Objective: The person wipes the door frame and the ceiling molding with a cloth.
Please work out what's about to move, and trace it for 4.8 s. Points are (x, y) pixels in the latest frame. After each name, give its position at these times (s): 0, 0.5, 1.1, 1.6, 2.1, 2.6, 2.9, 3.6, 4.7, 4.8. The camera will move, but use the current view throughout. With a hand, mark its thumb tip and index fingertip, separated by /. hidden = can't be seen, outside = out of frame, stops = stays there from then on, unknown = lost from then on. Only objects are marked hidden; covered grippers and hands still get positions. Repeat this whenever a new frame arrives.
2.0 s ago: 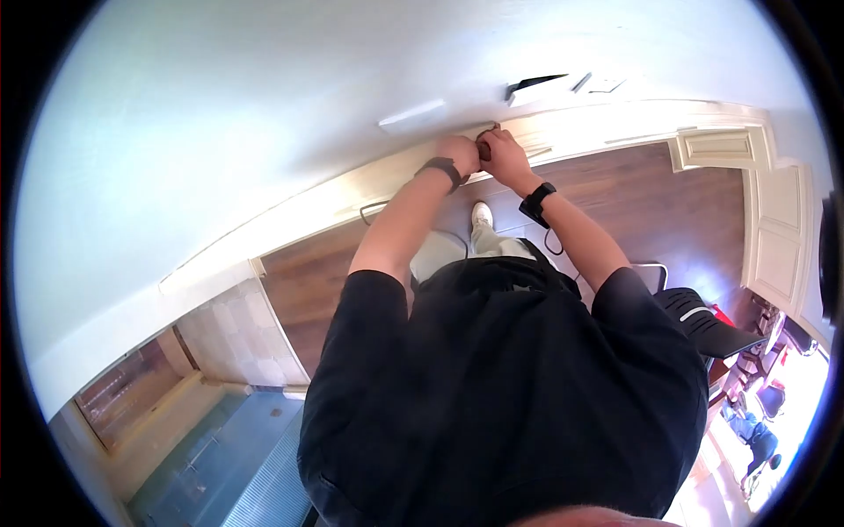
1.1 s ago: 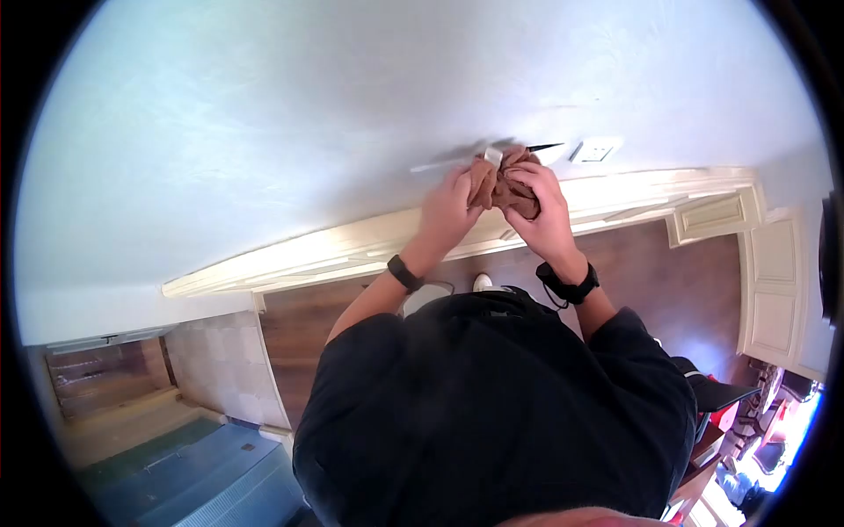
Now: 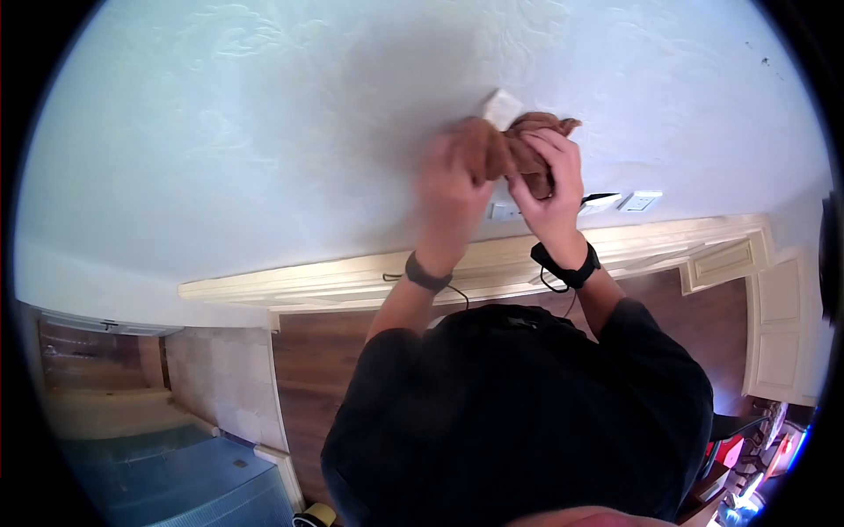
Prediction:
brown cloth with white tag: (512, 150) (512, 179) (496, 69) (492, 144) (459, 205) (416, 261) (471, 256) (499, 255) (510, 254) (489, 255)
left hand: (485, 165)/(475, 136) (494, 192)/(489, 167) (461, 91)/(434, 74) (479, 153)/(456, 129) (454, 218)/(437, 195) (417, 275)/(409, 254) (459, 271)/(458, 257) (492, 271)/(492, 247) (500, 269)/(501, 253) (480, 271)/(480, 257)
right hand: (514, 171)/(528, 136) (514, 197)/(522, 168) (506, 97)/(520, 51) (504, 162)/(505, 130) (462, 219)/(457, 202) (425, 273)/(423, 262) (473, 270)/(471, 258) (503, 267)/(499, 257) (509, 269)/(508, 258) (488, 271)/(489, 259)

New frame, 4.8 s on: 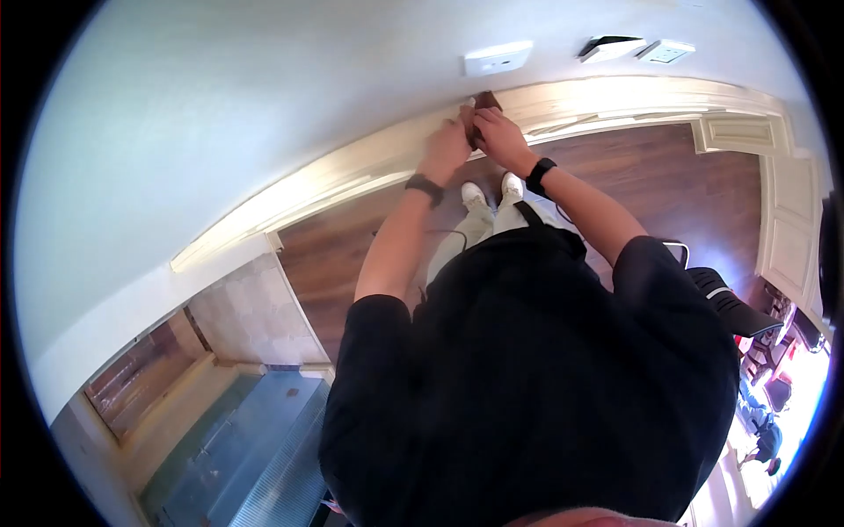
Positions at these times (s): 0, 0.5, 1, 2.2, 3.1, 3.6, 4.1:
brown cloth with white tag: (475, 119) (411, 139) (440, 129) (581, 99) (595, 94) (673, 93) (723, 111)
left hand: (467, 140)/(464, 122) (411, 158)/(399, 133) (444, 150)/(430, 125) (577, 122)/(567, 102) (592, 113)/(584, 96) (668, 107)/(662, 93) (715, 122)/(713, 110)
right hand: (478, 139)/(476, 124) (416, 163)/(411, 147) (442, 153)/(440, 138) (588, 116)/(586, 107) (603, 115)/(600, 102) (681, 109)/(676, 94) (728, 126)/(726, 111)

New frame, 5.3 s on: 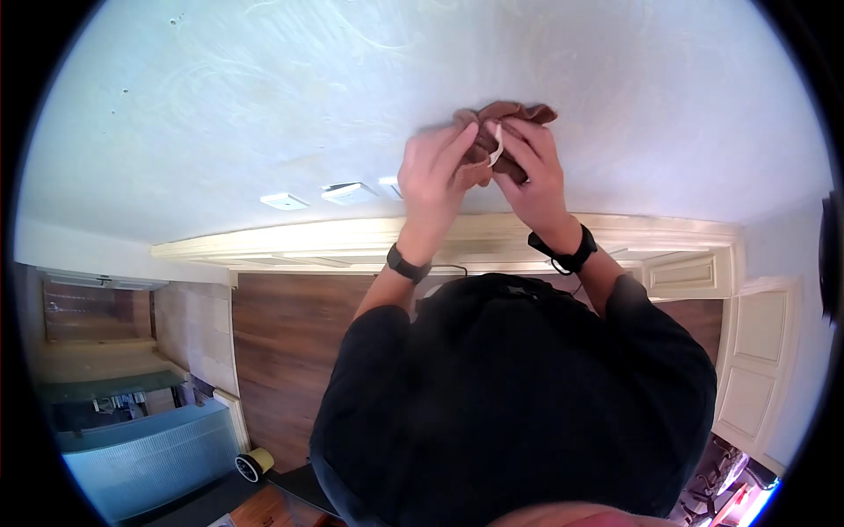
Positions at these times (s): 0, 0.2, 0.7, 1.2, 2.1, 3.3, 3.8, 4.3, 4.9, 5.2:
brown cloth with white tag: (493, 140) (526, 136) (501, 156) (578, 163) (571, 169) (537, 173) (603, 147) (556, 164) (534, 185) (507, 222)
left hand: (480, 163)/(472, 127) (516, 155)/(511, 119) (492, 171)/(489, 138) (563, 173)/(576, 144) (553, 179)/(565, 155) (515, 185)/(525, 167) (586, 160)/(600, 127) (525, 180)/(543, 157) (512, 194)/(521, 180) (497, 231)/(501, 220)
right hand: (496, 162)/(496, 128) (526, 156)/(529, 121) (502, 172)/(499, 139) (573, 172)/(583, 142) (559, 183)/(573, 158) (529, 187)/(532, 163) (587, 156)/(607, 129) (549, 183)/(550, 158) (530, 194)/(535, 177) (504, 239)/(506, 223)

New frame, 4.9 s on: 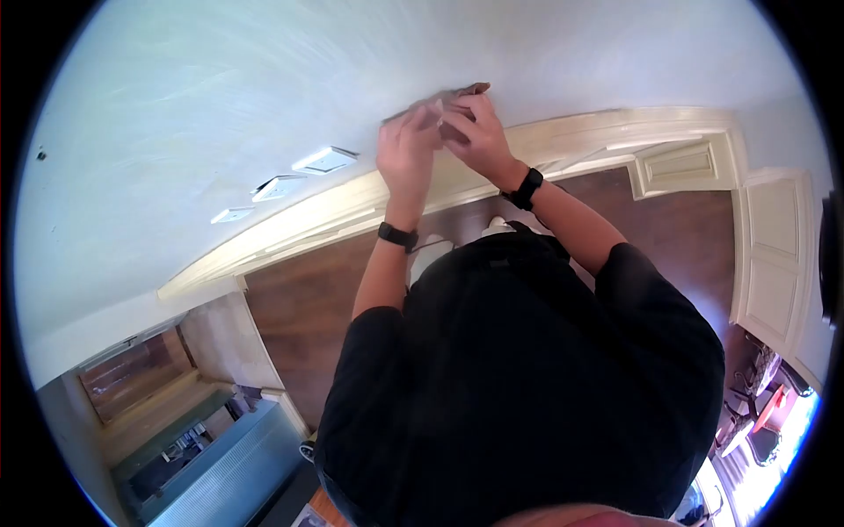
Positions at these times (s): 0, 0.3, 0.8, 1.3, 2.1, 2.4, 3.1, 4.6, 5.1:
brown cloth with white tag: (443, 116) (448, 156) (479, 156) (414, 171) (440, 166) (408, 174) (525, 140) (592, 131) (612, 127)
left hand: (424, 132)/(425, 116) (438, 169)/(440, 156) (466, 166)/(468, 158) (405, 182)/(409, 166) (429, 174)/(431, 167) (401, 180)/(403, 167) (523, 136)/(519, 140) (589, 138)/(586, 132) (609, 131)/(607, 125)
right hand: (443, 128)/(436, 108) (452, 174)/(448, 157) (477, 170)/(480, 154) (416, 186)/(417, 169) (439, 179)/(441, 161) (410, 188)/(414, 172) (527, 154)/(526, 146) (598, 147)/(593, 133) (616, 140)/(611, 128)

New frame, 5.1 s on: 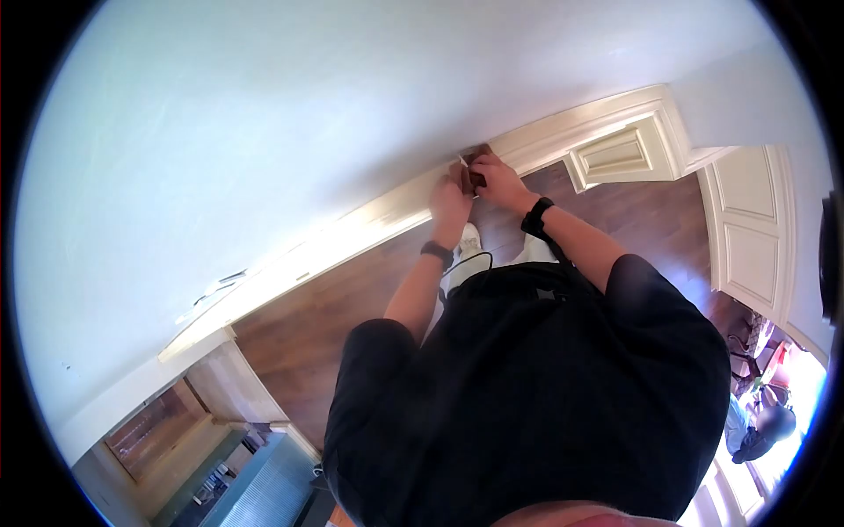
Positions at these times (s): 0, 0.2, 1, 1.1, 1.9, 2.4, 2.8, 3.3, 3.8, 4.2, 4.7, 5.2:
brown cloth with white tag: (470, 173) (506, 154) (643, 111) (664, 97) (597, 78) (630, 71) (586, 80) (633, 70) (583, 87) (655, 58) (564, 117) (595, 111)
left hand: (466, 179)/(462, 174) (505, 161)/(501, 153) (642, 121)/(639, 109) (650, 115)/(654, 97) (575, 98)/(581, 89) (610, 87)/(618, 64) (565, 98)/(571, 93) (615, 90)/(626, 60) (563, 101)/(565, 91) (640, 72)/(654, 62) (560, 127)/(564, 114) (583, 123)/(587, 109)
right hand: (477, 186)/(470, 173) (516, 166)/(510, 155) (647, 122)/(645, 106) (668, 111)/(669, 94) (600, 94)/(603, 72) (628, 86)/(634, 64) (603, 93)/(605, 73) (632, 86)/(639, 62) (595, 98)/(596, 74) (645, 71)/(661, 50) (568, 127)/(567, 113) (598, 122)/(597, 113)

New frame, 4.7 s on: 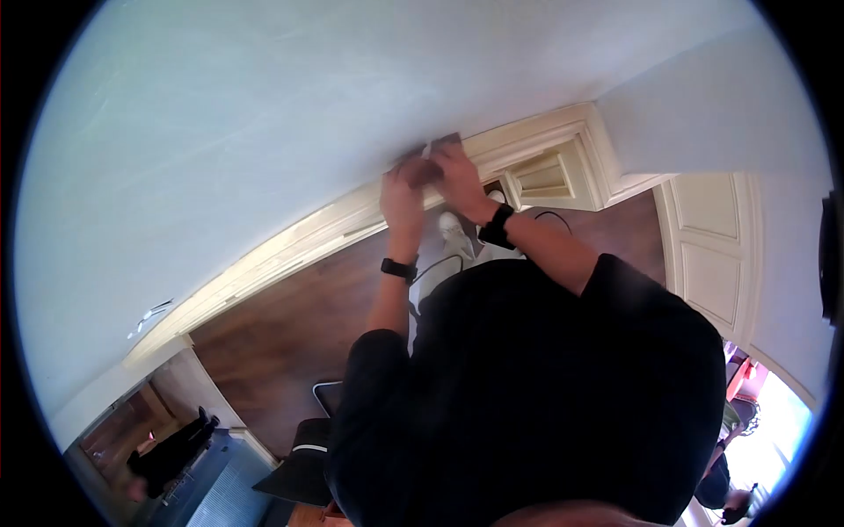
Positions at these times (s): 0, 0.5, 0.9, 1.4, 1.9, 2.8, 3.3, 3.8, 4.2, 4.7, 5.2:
brown cloth with white tag: (423, 163) (481, 146) (468, 153) (436, 167) (539, 126) (605, 167) (610, 173) (613, 186) (620, 189) (674, 170) (708, 177)
left hand: (417, 176)/(420, 162) (468, 161)/(474, 145) (457, 167)/(464, 152) (432, 176)/(432, 163) (528, 139)/(530, 126) (603, 172)/(601, 166) (602, 180)/(603, 171) (602, 197)/(602, 188) (614, 207)/(611, 199) (668, 182)/(665, 175) (702, 185)/(704, 179)
right hand: (431, 174)/(429, 158) (483, 160)/(481, 149) (469, 166)/(469, 161) (443, 178)/(441, 170) (539, 138)/(539, 126) (604, 180)/(606, 165) (609, 186)/(610, 173) (613, 201)/(614, 188) (625, 208)/(623, 200) (678, 187)/(679, 178) (709, 186)/(712, 162)

